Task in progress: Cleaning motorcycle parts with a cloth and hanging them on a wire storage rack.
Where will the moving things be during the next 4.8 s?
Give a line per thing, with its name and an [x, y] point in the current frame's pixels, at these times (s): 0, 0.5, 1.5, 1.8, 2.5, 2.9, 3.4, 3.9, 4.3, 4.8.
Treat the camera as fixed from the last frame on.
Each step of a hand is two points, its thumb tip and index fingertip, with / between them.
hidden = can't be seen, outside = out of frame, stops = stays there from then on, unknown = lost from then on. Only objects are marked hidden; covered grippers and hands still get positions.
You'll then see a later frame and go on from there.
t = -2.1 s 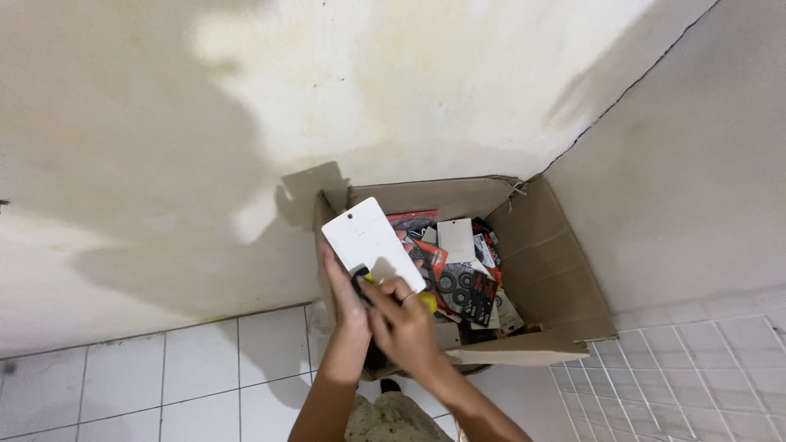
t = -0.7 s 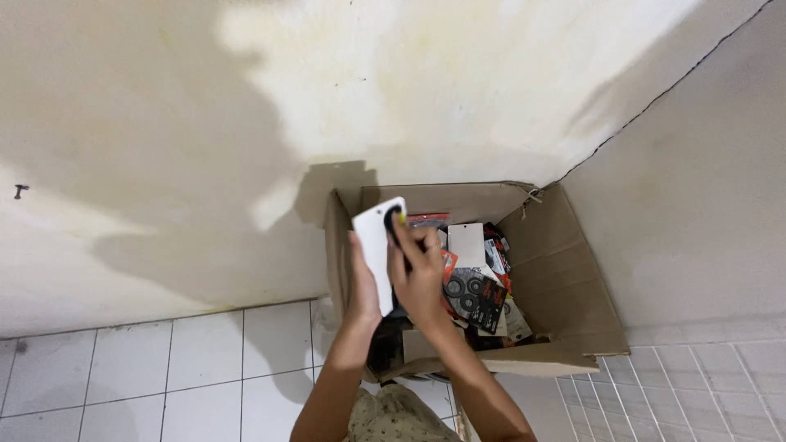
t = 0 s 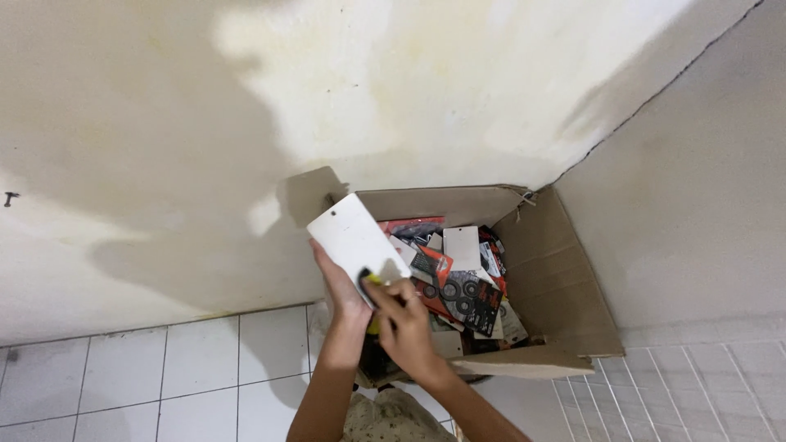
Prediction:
yellow and black cloth: [370, 295] [341, 234] [347, 302] [381, 298] [365, 335] [408, 296] [367, 322] [368, 316] [355, 313] [373, 320]
blister pack of springs: [356, 246] [359, 231] [328, 247] [339, 251] [342, 255] [340, 254] [343, 256] [356, 269] [333, 259] [350, 257]
left hand: [313, 244]/[359, 218] [325, 242]/[352, 226] [281, 248]/[326, 214] [291, 246]/[335, 214] [318, 234]/[352, 206] [321, 240]/[348, 204] [325, 238]/[359, 212] [337, 241]/[376, 229] [288, 243]/[332, 208] [292, 239]/[341, 202]
right hand: [392, 296]/[377, 273] [348, 251]/[336, 231] [363, 302]/[347, 284] [383, 261]/[381, 243] [362, 305]/[355, 287] [365, 301]/[357, 274] [368, 273]/[360, 253] [367, 271]/[357, 255] [362, 317]/[352, 298] [376, 315]/[372, 297]

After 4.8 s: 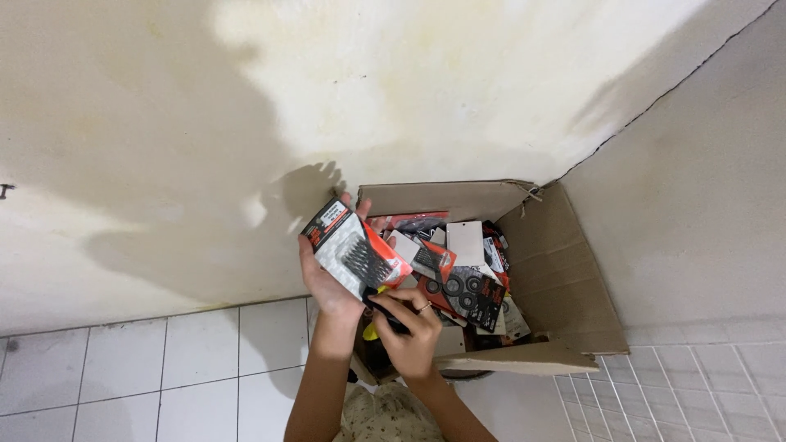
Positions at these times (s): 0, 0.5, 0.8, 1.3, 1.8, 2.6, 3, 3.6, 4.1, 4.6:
yellow and black cloth: [378, 317] [425, 286] [384, 251] [379, 226] [384, 270] [399, 252] [384, 256] stops
blister pack of springs: [355, 253] [376, 266] [360, 266] [364, 262] [360, 259] [347, 261] [418, 336] outside outside outside
left hand: [295, 234]/[346, 196] [343, 234]/[385, 221] [324, 236]/[378, 206] [324, 244]/[378, 214] [322, 240]/[369, 208] [289, 246]/[346, 198] [440, 318]/[453, 316] outside outside outside
right hand: [380, 311]/[377, 293] [431, 254]/[430, 236] [371, 274]/[363, 249] [363, 259]/[352, 239] [378, 272]/[375, 250] [410, 303]/[403, 286] [433, 388]/[421, 385] outside outside outside

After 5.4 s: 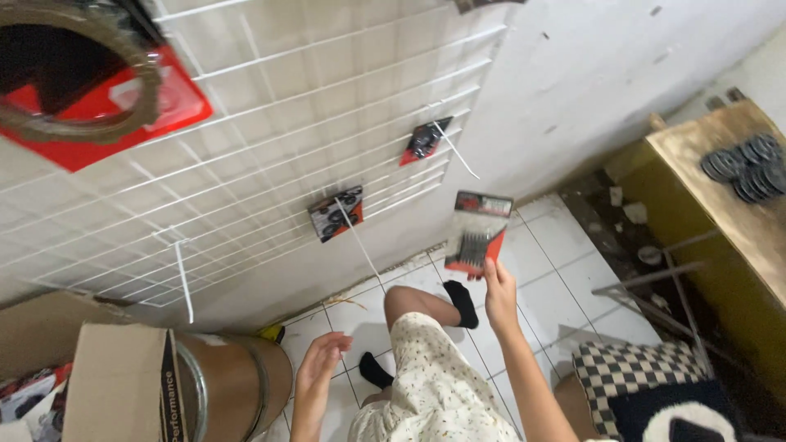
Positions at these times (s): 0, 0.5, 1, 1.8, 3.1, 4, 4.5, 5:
blister pack of springs: [476, 233] [478, 219] [465, 208] [454, 189] [424, 162] hidden hidden hidden
left hand: [336, 349]/[343, 335] [330, 337]/[339, 330] [299, 363]/[307, 357] [467, 179]/[446, 165] [422, 264]/[413, 255] outside outside outside
right hand: [489, 261]/[475, 272] [494, 241]/[479, 251] [480, 217]/[465, 226] [475, 195]/[461, 208] [437, 214]/[443, 205] outside outside outside

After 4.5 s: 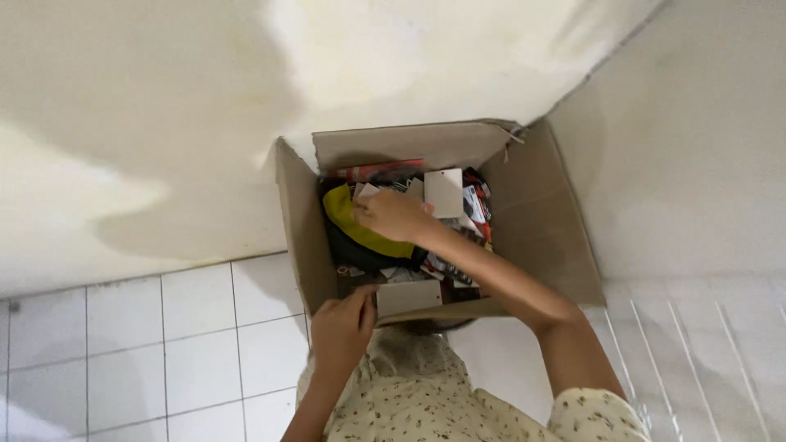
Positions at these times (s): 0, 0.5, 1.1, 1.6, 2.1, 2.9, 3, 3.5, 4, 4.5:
yellow and black cloth: [364, 233] [368, 257] [461, 239] [429, 241] [433, 250] [421, 270] [436, 268] [376, 227] [361, 218] [370, 223]
long white-backed parts pack: hidden [377, 180] [377, 180] [377, 180] [377, 180] [341, 227] [343, 227] [358, 233] [363, 225] [351, 238]
left hand: [368, 300]/[373, 289] [361, 271]/[365, 263] [366, 276]/[371, 273] [363, 286]/[369, 280] [375, 282]/[373, 270] [322, 223]/[309, 216] [324, 224]/[315, 214] [341, 229]/[345, 215] [336, 212]/[364, 209] [335, 210]/[358, 204]
right hand: [356, 220]/[357, 209] [388, 249]/[367, 246] [402, 235]/[407, 233] [396, 223]/[403, 186] [407, 229]/[404, 222] [408, 247]/[404, 236] [436, 236]/[431, 232] [392, 240]/[381, 204] [351, 235]/[340, 204] [363, 204]/[356, 183]

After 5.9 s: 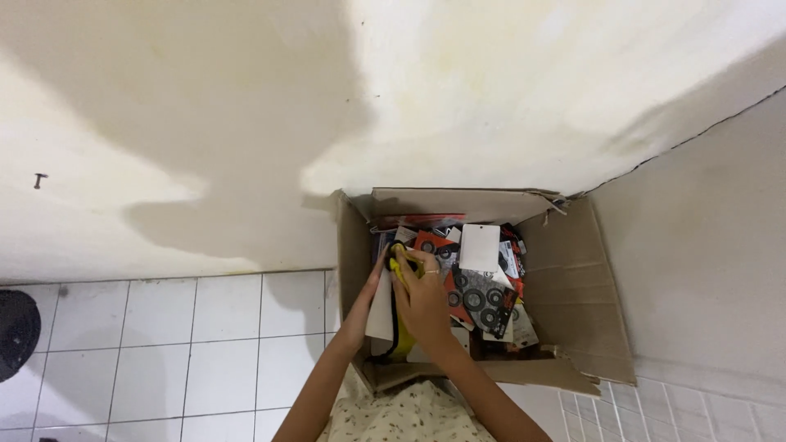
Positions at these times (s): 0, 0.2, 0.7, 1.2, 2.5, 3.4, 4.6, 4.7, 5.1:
yellow and black cloth: [399, 301] [402, 283] [409, 298] [394, 303] [387, 321] [409, 317] [402, 317] [408, 312] [394, 317]
long white-backed parts pack: [383, 298] [381, 288] [386, 289] [379, 279] [368, 275] [359, 275] [382, 283] [383, 286] [392, 280]
left hand: [374, 273]/[382, 248] [372, 277]/[377, 242] [365, 276]/[376, 242] [347, 273]/[368, 252] [326, 263]/[373, 244] [316, 269]/[361, 241] [356, 276]/[395, 268] [354, 276]/[394, 261] [363, 277]/[406, 273]
right hand: [393, 277]/[396, 253] [394, 278]/[400, 248] [406, 282]/[411, 254] [393, 313]/[386, 283] [388, 345]/[374, 298] [394, 332]/[386, 280] [393, 307]/[385, 252] [395, 298]/[391, 246] [387, 312]/[372, 256]

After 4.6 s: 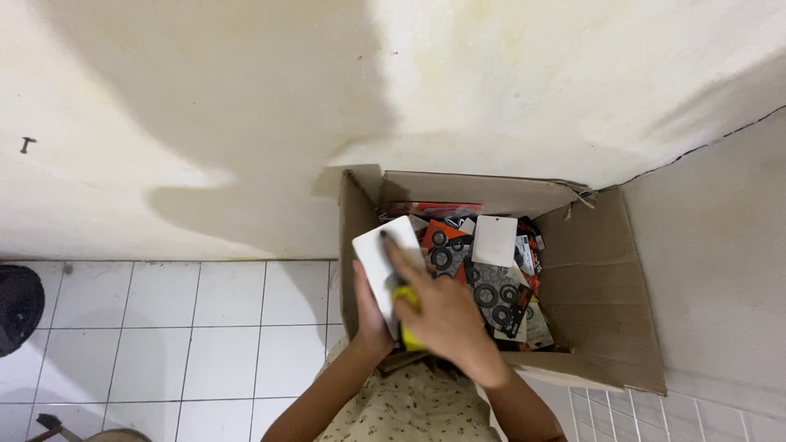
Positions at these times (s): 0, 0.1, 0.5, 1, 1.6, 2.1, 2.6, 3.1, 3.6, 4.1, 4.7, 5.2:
yellow and black cloth: [407, 309] [413, 305] [397, 309] [392, 303] [381, 299] [414, 290] [411, 275] [406, 277] [429, 276] [419, 264] [424, 282] [415, 287]
long white-backed parts pack: [387, 273] [388, 275] [398, 269] [394, 272] [369, 264] [383, 276] [390, 270] [381, 290] [393, 262] [387, 261] [387, 253] [374, 247]
left hand: [359, 263]/[401, 258] [357, 264]/[400, 250] [367, 265]/[413, 263] [360, 266]/[407, 263] [329, 254]/[385, 239] [352, 268]/[384, 260] [357, 267]/[382, 235] [366, 274]/[388, 253] [363, 268]/[390, 258] [352, 248]/[375, 216] [346, 239]/[379, 215] [331, 231]/[378, 211]
right hand: [398, 298]/[391, 239] [400, 289]/[398, 233] [390, 303]/[377, 242] [388, 303]/[375, 248] [383, 307]/[375, 262] [408, 283]/[414, 231] [401, 282]/[396, 248] [392, 258]/[396, 243] [386, 253]/[387, 237] [394, 263]/[391, 248] [386, 279]/[389, 267] [409, 292]/[408, 275]

